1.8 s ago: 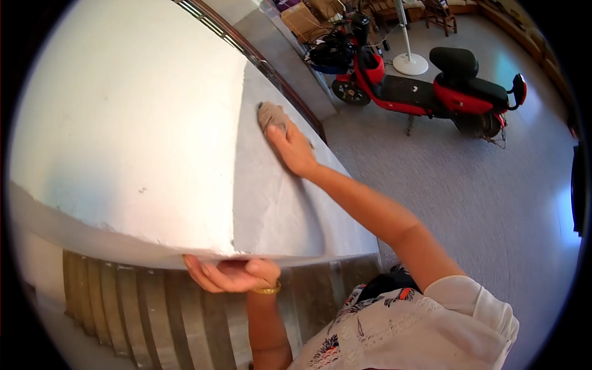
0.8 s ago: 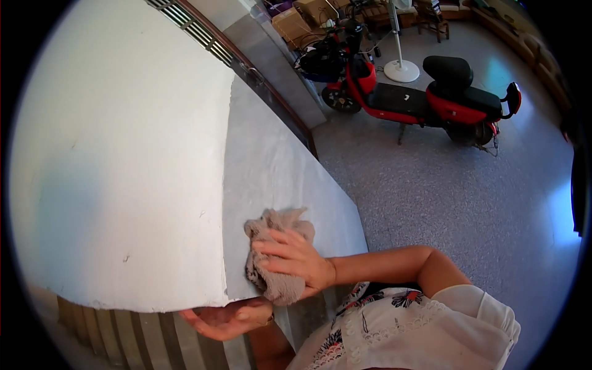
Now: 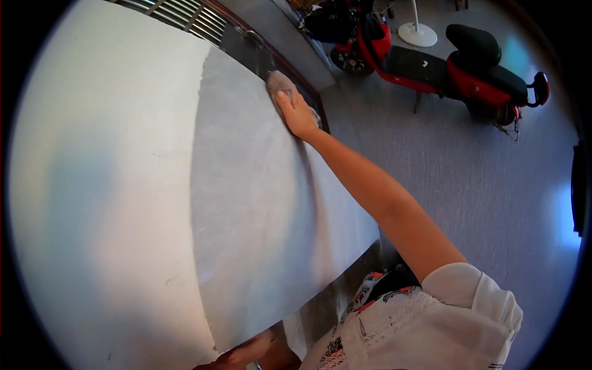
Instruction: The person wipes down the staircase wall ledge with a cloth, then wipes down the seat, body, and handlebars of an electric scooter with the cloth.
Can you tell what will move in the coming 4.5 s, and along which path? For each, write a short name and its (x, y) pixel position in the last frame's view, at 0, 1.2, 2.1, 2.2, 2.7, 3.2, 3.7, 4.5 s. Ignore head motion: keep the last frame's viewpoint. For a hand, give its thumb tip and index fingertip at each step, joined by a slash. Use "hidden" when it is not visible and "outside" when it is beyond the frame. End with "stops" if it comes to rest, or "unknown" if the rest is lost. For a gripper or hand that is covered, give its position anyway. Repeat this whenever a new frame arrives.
gray-brown cleaning cloth: (281, 90) (345, 165) (288, 150) (264, 175) (332, 271) (378, 279) (447, 211) (447, 81)
left hand: (231, 362)/(178, 364) (221, 342)/(176, 352) (225, 331)/(180, 343) (224, 329)/(182, 340) (253, 345)/(241, 322) (361, 267)/(377, 263) (440, 177)/(454, 185) (418, 74)/(417, 76)
right hand: (281, 96)/(284, 85) (344, 158)/(344, 155) (289, 165)/(289, 154) (265, 197)/(265, 166) (345, 259)/(326, 259) (381, 279)/(375, 260) (456, 193)/(440, 190) (465, 74)/(461, 67)

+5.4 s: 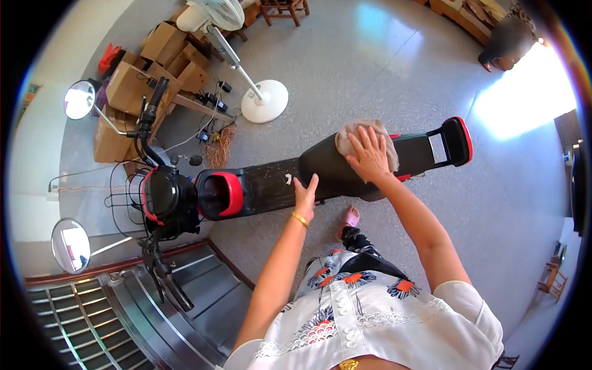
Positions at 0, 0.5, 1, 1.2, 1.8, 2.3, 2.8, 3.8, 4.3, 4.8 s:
gray-brown cleaning cloth: (366, 143) (320, 149) (371, 129) (374, 142) (424, 140) (412, 138) (422, 165) (414, 153) (385, 163) (387, 152)
left hand: (316, 176)/(296, 179) (320, 176)/(301, 181) (318, 163)/(294, 153) (342, 147)/(332, 130) (348, 148)/(341, 131) stops
right hand: (349, 158)/(349, 135) (294, 165)/(298, 161) (358, 143)/(359, 127) (362, 163)/(363, 144) (416, 138)/(418, 131) (401, 139)/(404, 132) (411, 168)/(422, 165) (412, 162)/(412, 155) (383, 172)/(380, 165) (383, 163)/(383, 157)

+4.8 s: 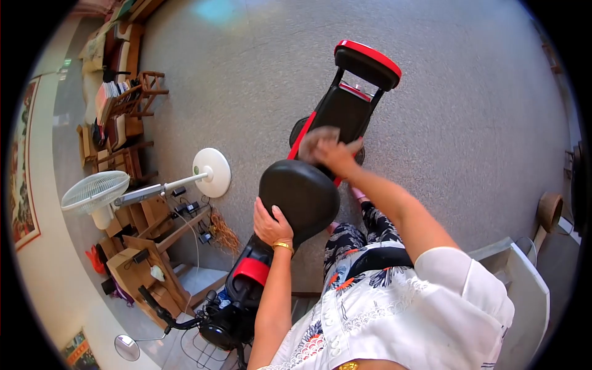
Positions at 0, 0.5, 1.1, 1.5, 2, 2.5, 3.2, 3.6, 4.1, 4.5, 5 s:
gray-brown cleaning cloth: (319, 143) (340, 87) (369, 100) (341, 159) (341, 190) (270, 194) (378, 180) (379, 194) (344, 180) (330, 173) (298, 169)
right hand: (326, 157)/(320, 152) (340, 99)/(337, 90) (368, 116)/(367, 99) (334, 174)/(341, 157) (350, 202)/(342, 183) (266, 217)/(253, 211) (380, 172)/(380, 166) (382, 193)/(379, 185) (339, 176)/(342, 163) (322, 179)/(328, 166) (311, 189)/(295, 179)

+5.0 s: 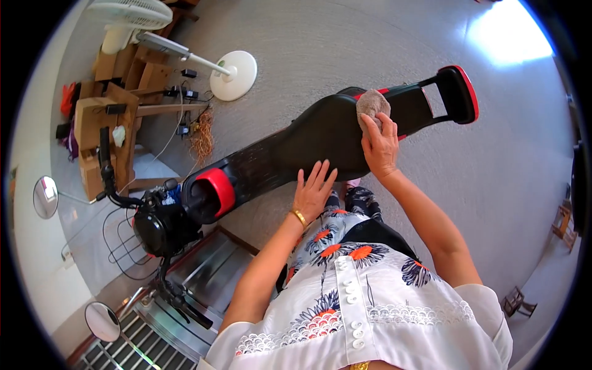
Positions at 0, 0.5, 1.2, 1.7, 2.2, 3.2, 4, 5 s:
gray-brown cleaning cloth: (373, 111) (289, 136) (322, 115) (327, 167) (293, 165) (288, 165) (419, 105) (380, 94)
left hand: (329, 191)/(334, 170) (282, 221)/(276, 205) (268, 237)/(268, 227) (260, 245)/(260, 237) (261, 252)/(263, 245) (272, 218)/(273, 209) (335, 133)/(321, 104) (336, 136)/(317, 107)
right hand: (368, 135)/(365, 116) (274, 147)/(267, 142) (302, 117)/(303, 110) (328, 187)/(318, 184) (283, 182)/(273, 179) (311, 160)/(299, 154) (412, 115)/(415, 108) (365, 96)/(369, 93)

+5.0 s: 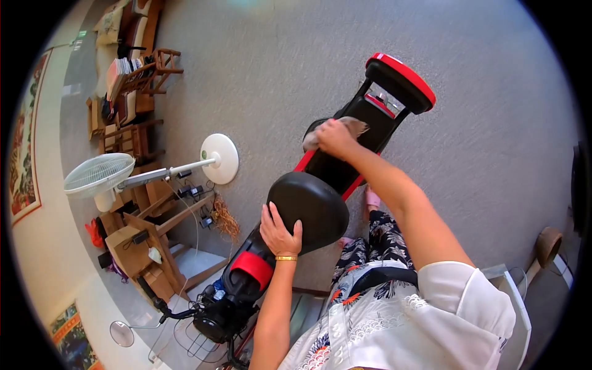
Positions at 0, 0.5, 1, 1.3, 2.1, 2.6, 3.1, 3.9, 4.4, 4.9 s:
gray-brown cleaning cloth: (333, 132) (389, 64) (379, 54) (424, 88) (408, 78) (408, 115) (399, 86) (405, 101) (368, 69) (401, 74)
left hand: (300, 219)/(271, 204) (300, 220)/(272, 204) (299, 221)/(272, 204) (297, 220)/(272, 204) (294, 219)/(270, 204) (293, 218)/(271, 199) (392, 60)/(353, 79) (382, 76)/(352, 80) (391, 78)/(352, 83) (395, 171)/(368, 149)
right hand: (320, 145)/(322, 139) (376, 65)/(375, 52) (372, 53)/(376, 63) (420, 78)/(409, 83) (397, 75)/(397, 58) (423, 111)/(424, 106) (399, 76)/(385, 75) (406, 98)/(393, 100) (348, 76)/(344, 81) (409, 95)/(396, 83)

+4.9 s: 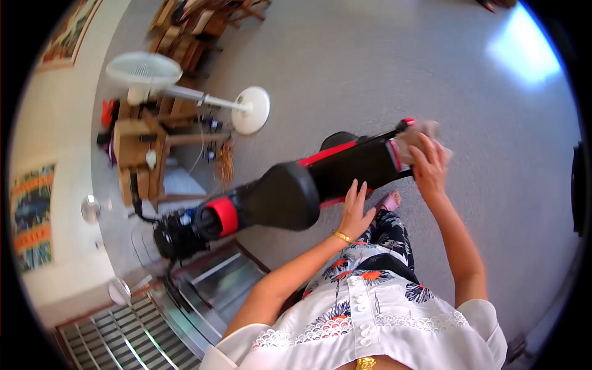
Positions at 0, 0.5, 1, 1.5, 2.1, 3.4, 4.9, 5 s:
gray-brown cleaning cloth: (422, 145) (309, 180) (268, 203) (265, 200) (278, 227) (174, 298) (150, 240) (132, 228)
left hand: (372, 209)/(361, 182) (298, 271)/(293, 260) (305, 311)/(302, 307) (308, 307)/(307, 302) (219, 311)/(220, 304) (190, 297)/(193, 294) (186, 299)/(184, 290) (187, 299)/(185, 289)
right hand: (418, 163)/(413, 149) (313, 183)/(308, 169) (271, 213)/(257, 206) (262, 210)/(251, 202) (277, 236)/(274, 233) (178, 302)/(175, 300) (140, 238)/(147, 233) (124, 229)/(129, 221)

